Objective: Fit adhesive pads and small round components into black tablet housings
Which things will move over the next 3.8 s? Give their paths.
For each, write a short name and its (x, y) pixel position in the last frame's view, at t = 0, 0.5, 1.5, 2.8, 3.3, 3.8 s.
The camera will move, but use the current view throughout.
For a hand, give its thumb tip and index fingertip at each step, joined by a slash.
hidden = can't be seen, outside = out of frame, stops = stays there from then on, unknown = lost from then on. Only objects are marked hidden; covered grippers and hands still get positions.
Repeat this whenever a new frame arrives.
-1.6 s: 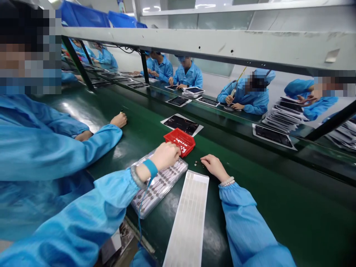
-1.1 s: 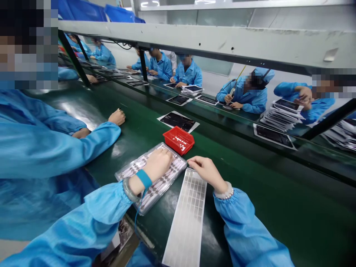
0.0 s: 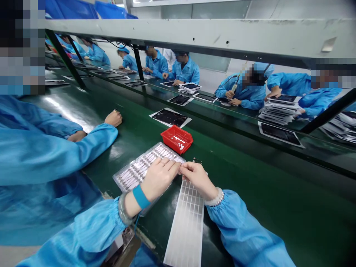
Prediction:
white adhesive pad sheet: (188, 220) (188, 220) (188, 220) (186, 218) (232, 224) (225, 240)
small round wired component: (181, 166) (177, 138) hidden hidden hidden hidden
left hand: (177, 168)/(178, 167) (176, 137)/(174, 137) (178, 140)/(176, 138) (167, 138)/(170, 139) (174, 156)/(172, 157) (171, 152)/(175, 151)
right hand: (178, 168)/(180, 174) (205, 157)/(202, 159) (201, 165)/(197, 168) (195, 182)/(193, 177) (229, 189)/(222, 187) (200, 177)/(198, 179)

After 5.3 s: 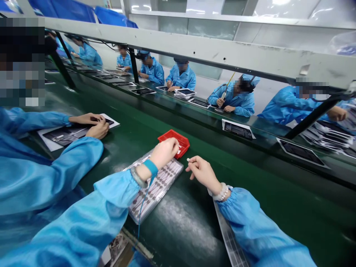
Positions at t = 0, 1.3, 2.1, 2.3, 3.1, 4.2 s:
left hand: (177, 145)/(177, 149) (171, 164)/(170, 166) (164, 161)/(168, 163) (167, 162)/(168, 165) (175, 162)/(176, 165) (168, 144)/(165, 142)
right hand: (190, 164)/(188, 165) (192, 173)/(192, 176) (180, 171)/(180, 175) (178, 170)/(178, 174) (177, 167)/(177, 168) (185, 182)/(184, 185)

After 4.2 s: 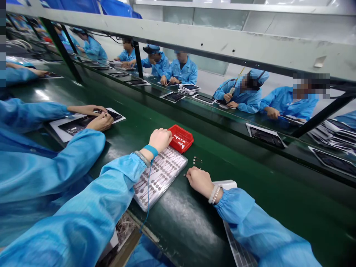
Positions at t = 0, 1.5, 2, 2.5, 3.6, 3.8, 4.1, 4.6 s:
small round wired component: hidden (182, 173) (183, 167) (180, 147) hidden hidden hidden hidden
left hand: (172, 138)/(170, 137) (181, 172)/(182, 172) (181, 167)/(184, 171) (179, 150)/(180, 153) (171, 168)/(170, 168) (174, 167)/(173, 167) (174, 165)/(172, 167) (169, 170)/(168, 175)
right hand: (188, 175)/(187, 178) (182, 175)/(182, 178) (185, 170)/(185, 171) (191, 173)/(189, 175) (191, 177)/(188, 180) (192, 178)/(189, 180) (191, 178)/(188, 180) (169, 168)/(168, 175)

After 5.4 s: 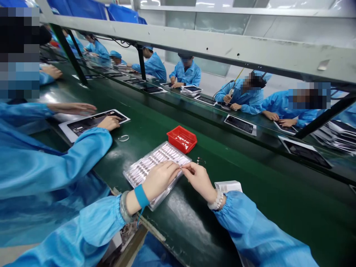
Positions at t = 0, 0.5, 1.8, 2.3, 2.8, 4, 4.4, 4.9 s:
left hand: (179, 171)/(180, 171) (182, 169)/(184, 172) (177, 136)/(178, 135) (170, 171)/(168, 173) (176, 187)/(180, 187) (180, 143)/(179, 146) (179, 137)/(178, 134) (167, 166)/(167, 168)
right hand: (183, 170)/(181, 170) (187, 171)/(183, 171) (193, 188)/(191, 188) (190, 189)/(187, 191) (177, 172)/(178, 182) (201, 172)/(199, 172) stops

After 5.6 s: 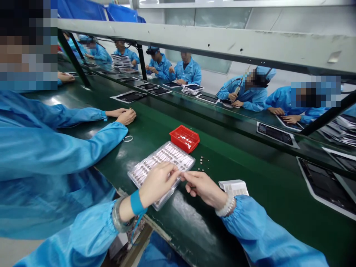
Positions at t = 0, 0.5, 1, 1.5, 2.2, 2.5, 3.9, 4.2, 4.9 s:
small round wired component: (181, 174) (185, 172) (191, 171) hidden hidden hidden hidden hidden hidden
small round wired component: hidden hidden hidden hidden hidden (175, 167) (190, 177) (184, 139) hidden
left hand: (178, 170)/(176, 176) (181, 175)/(184, 173) (187, 164)/(186, 168) (177, 134)/(179, 134) (180, 163)/(180, 165) (177, 165)/(173, 167) (188, 176)/(189, 178) (183, 141)/(182, 143) (171, 151)/(171, 152)
right hand: (182, 175)/(181, 181) (185, 173)/(186, 180) (194, 173)/(191, 177) (215, 165)/(213, 166) (213, 167)/(212, 166) (213, 176)/(211, 176) (189, 181)/(188, 184) (211, 167)/(209, 168) (216, 165)/(215, 167)

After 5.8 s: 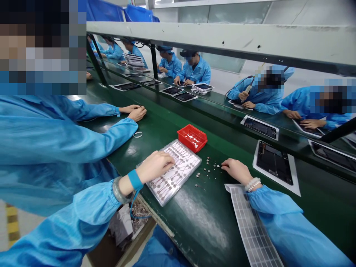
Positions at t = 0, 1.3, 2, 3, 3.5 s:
white adhesive pad sheet: (250, 225) (250, 225) (250, 225) (250, 225) (270, 241)
black tablet housing on white paper: (274, 162) (274, 162) (274, 162) (289, 167) (292, 169)
small round wired component: hidden (191, 177) (203, 170) hidden hidden
left hand: (172, 164)/(173, 166) (187, 177)/(190, 176) (198, 163)/(197, 165) unknown
right hand: (224, 166)/(221, 167) (187, 179)/(190, 185) (203, 174)/(203, 178) unknown

